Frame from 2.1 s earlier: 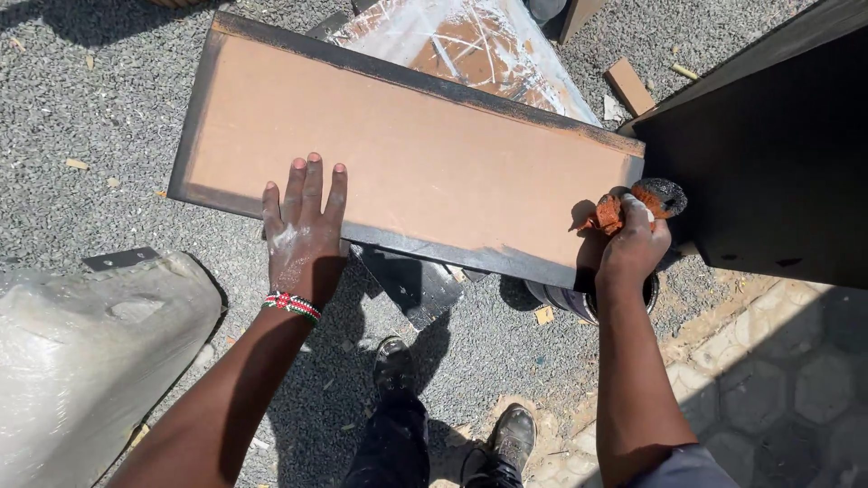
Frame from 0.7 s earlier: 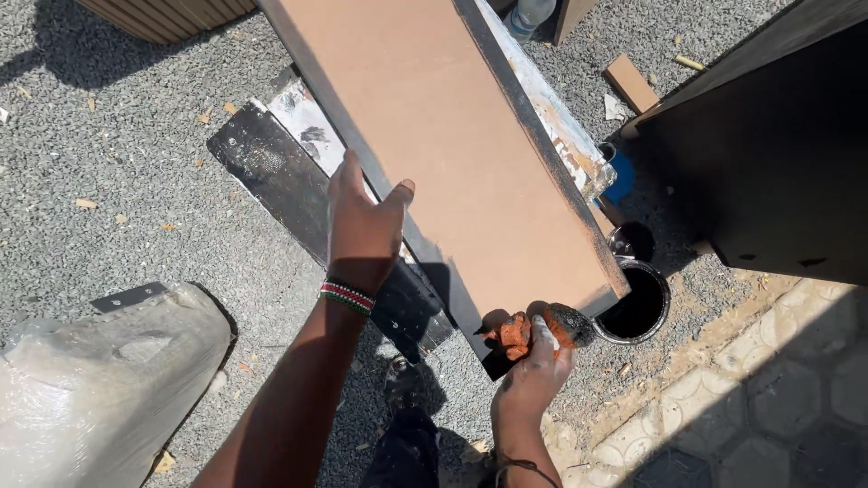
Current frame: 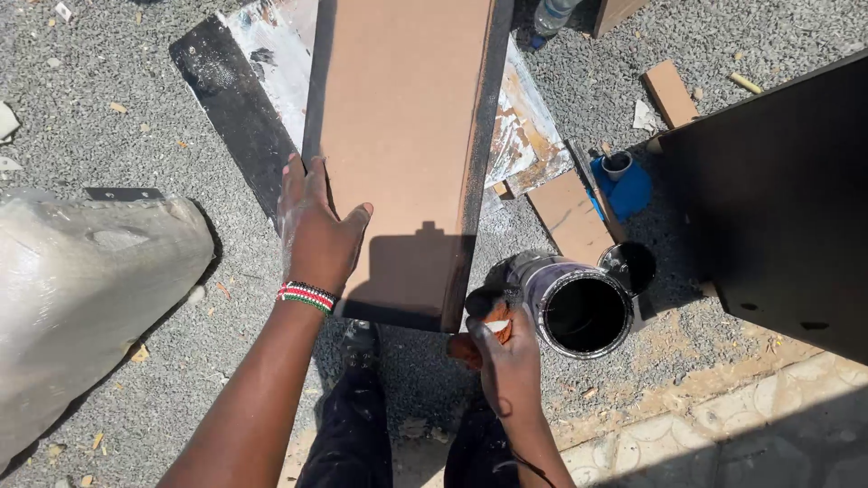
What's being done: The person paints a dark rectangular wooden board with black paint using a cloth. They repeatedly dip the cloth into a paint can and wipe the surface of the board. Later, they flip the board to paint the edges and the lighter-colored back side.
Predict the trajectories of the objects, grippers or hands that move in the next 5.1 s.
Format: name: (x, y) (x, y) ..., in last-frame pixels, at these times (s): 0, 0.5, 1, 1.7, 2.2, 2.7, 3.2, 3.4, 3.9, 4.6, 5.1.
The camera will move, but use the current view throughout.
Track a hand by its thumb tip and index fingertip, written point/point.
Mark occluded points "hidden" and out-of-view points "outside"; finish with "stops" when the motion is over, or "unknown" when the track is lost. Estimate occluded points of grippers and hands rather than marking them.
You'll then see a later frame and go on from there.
tan wooden board with black edges: (404, 122) (381, 269) (381, 269) (381, 269) (396, 214) (429, 126) (421, 102) (434, 80) (430, 97) (441, 41) (442, 40)
orange cloth soaked in black paint: (481, 325) (591, 334) (578, 308) (581, 336) (586, 320) (581, 307) (538, 229) (553, 202) (650, 172) (578, 45) outside
left hand: (370, 213)/(320, 161) (547, 356)/(546, 344) (539, 342)/(531, 328) (540, 341)/(533, 322) (424, 316)/(413, 289) (399, 299)/(391, 287) (425, 137)/(399, 148) (490, 151)/(475, 94) (472, 151)/(454, 114) (526, 34)/outside (526, 37)/outside
right hand: (481, 323)/(493, 315) (589, 332)/(603, 319) (585, 311)/(588, 308) (596, 335)/(581, 311) (589, 312)/(576, 295) (595, 294)/(562, 266) (548, 204)/(533, 197) (570, 185)/(555, 174) (654, 166)/(641, 147) (596, 39)/(591, 36) outside

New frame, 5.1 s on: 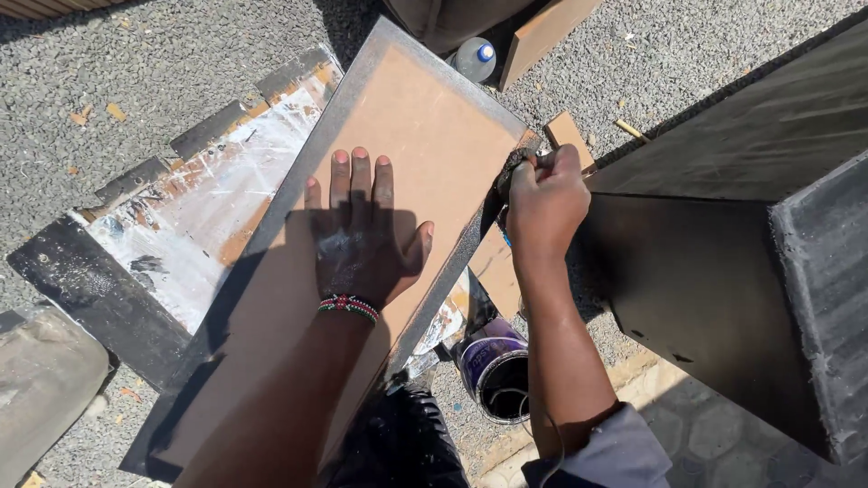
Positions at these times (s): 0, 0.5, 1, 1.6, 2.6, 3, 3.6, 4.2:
orange cloth soaked in black paint: (519, 168) (522, 176) (490, 224) (533, 147) (469, 246) (522, 159) (559, 112) (532, 139)
right hand: (527, 174)/(533, 173) (521, 169)/(531, 175) (499, 214)/(502, 218) (534, 153)/(540, 155) (472, 247)/(484, 263) (524, 164)/(542, 175) (567, 100)/(578, 99) (539, 137)/(557, 133)

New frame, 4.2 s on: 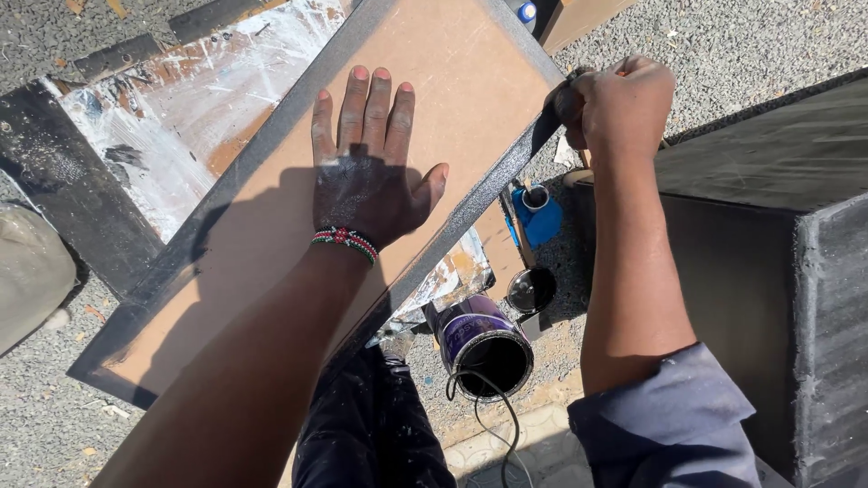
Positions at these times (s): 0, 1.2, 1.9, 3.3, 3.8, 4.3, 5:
tan wooden board with black edges: (342, 192) (345, 195) (348, 187) (353, 187) (354, 184) (269, 271) (269, 271)
orange cloth soaked in black paint: (571, 98) (452, 240) (466, 195) (553, 107) (390, 303) (477, 371) (478, 353)
left hand: (442, 168)/(408, 91) (436, 166)/(404, 90) (416, 150)/(408, 91) (435, 165)/(405, 91) (431, 154)/(405, 95) (433, 395)/(437, 379) (429, 391)/(434, 378)
right hand: (578, 98)/(601, 94) (451, 235)/(457, 252) (466, 202)/(478, 206) (575, 104)/(585, 109) (387, 318)/(395, 323) (476, 374)/(484, 368) (488, 357)/(493, 348)

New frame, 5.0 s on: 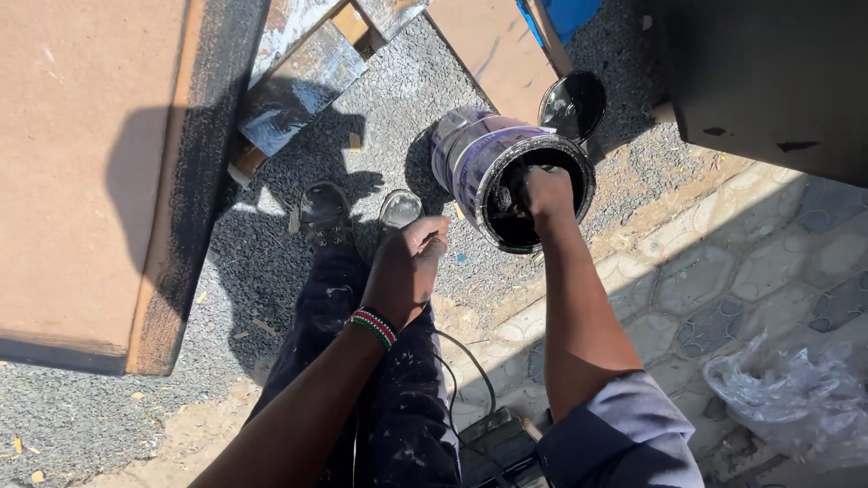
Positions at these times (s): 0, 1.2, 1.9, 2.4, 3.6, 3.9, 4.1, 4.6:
tan wooden board with black edges: (102, 142) (102, 142) outside outside outside outside outside outside
orange cloth soaked in black paint: (513, 192) (489, 227) outside outside (164, 120) outside (197, 164) outside
left hand: (445, 240)/(451, 224) (140, 87)/(225, 144) outside outside outside outside outside outside
right hand: (528, 192)/(533, 182) (500, 215)/(472, 160) outside outside (195, 89)/(196, 122) outside (225, 99)/(232, 113) outside

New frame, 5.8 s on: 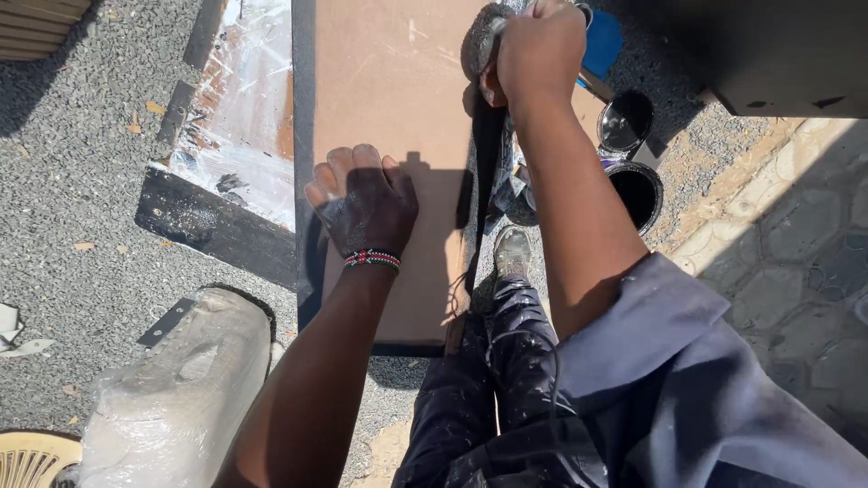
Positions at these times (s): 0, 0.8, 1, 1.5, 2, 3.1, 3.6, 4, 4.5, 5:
tan wooden board with black edges: (391, 115) (396, 96) (391, 101) (398, 101) (394, 118) (383, 95) (374, 102) (390, 127) (396, 164) (435, 142)
orange cloth soaked in black paint: (488, 52) outside (503, 80) (480, 200) (484, 147) outside (475, 92) (467, 339) (558, 322) (624, 268)
left hand: (389, 166)/(374, 171) (388, 164)/(371, 167) (388, 166)/(371, 167) (385, 165)/(369, 168) (384, 164)/(368, 170) (406, 177)/(401, 124) (395, 171)/(394, 123) (398, 171)/(396, 125) (383, 335)/(371, 372) (475, 315)/(486, 300)
right hand: (521, 52)/(520, 58) outside (514, 75)/(524, 80) (490, 203)/(489, 205) (506, 137)/(510, 138) outside (480, 89)/(500, 91) (465, 341)/(470, 336) (565, 310)/(555, 315) (638, 251)/(633, 257)

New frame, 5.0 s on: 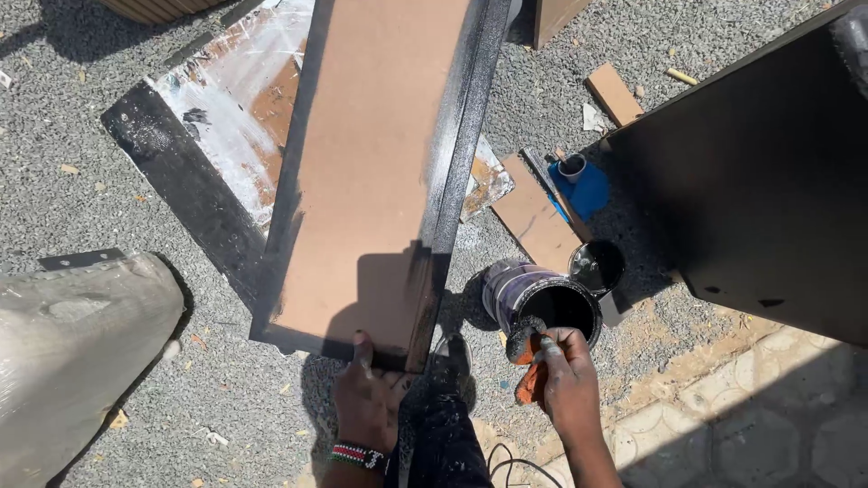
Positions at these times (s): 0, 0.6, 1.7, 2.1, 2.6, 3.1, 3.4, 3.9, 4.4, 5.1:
tan wooden board with black edges: (382, 142) (375, 227) (375, 227) (375, 227) (375, 227) (352, 177) (353, 172) (352, 168) (357, 185) (366, 184)
orange cloth soaked in black paint: (529, 355) (544, 315) (551, 333) (552, 334) (486, 311) (423, 317) (453, 194) (431, 299) (426, 307) (431, 308)
left hand: (357, 334)/(383, 335) (493, 352)/(496, 355) (513, 328)/(510, 325) (521, 378)/(517, 374) (379, 158)/(364, 146) (394, 159)/(355, 120) (398, 160)/(359, 117) (398, 164)/(358, 119) (397, 160)/(359, 122) (399, 163)/(363, 124)
right hand: (548, 342)/(541, 346) (550, 315)/(551, 312) (550, 316)/(547, 309) (562, 330)/(548, 307) (500, 289)/(475, 289) (426, 301)/(434, 318) (465, 200)/(463, 200) (434, 291)/(442, 301) (429, 319)/(440, 324) (436, 317)/(437, 333)

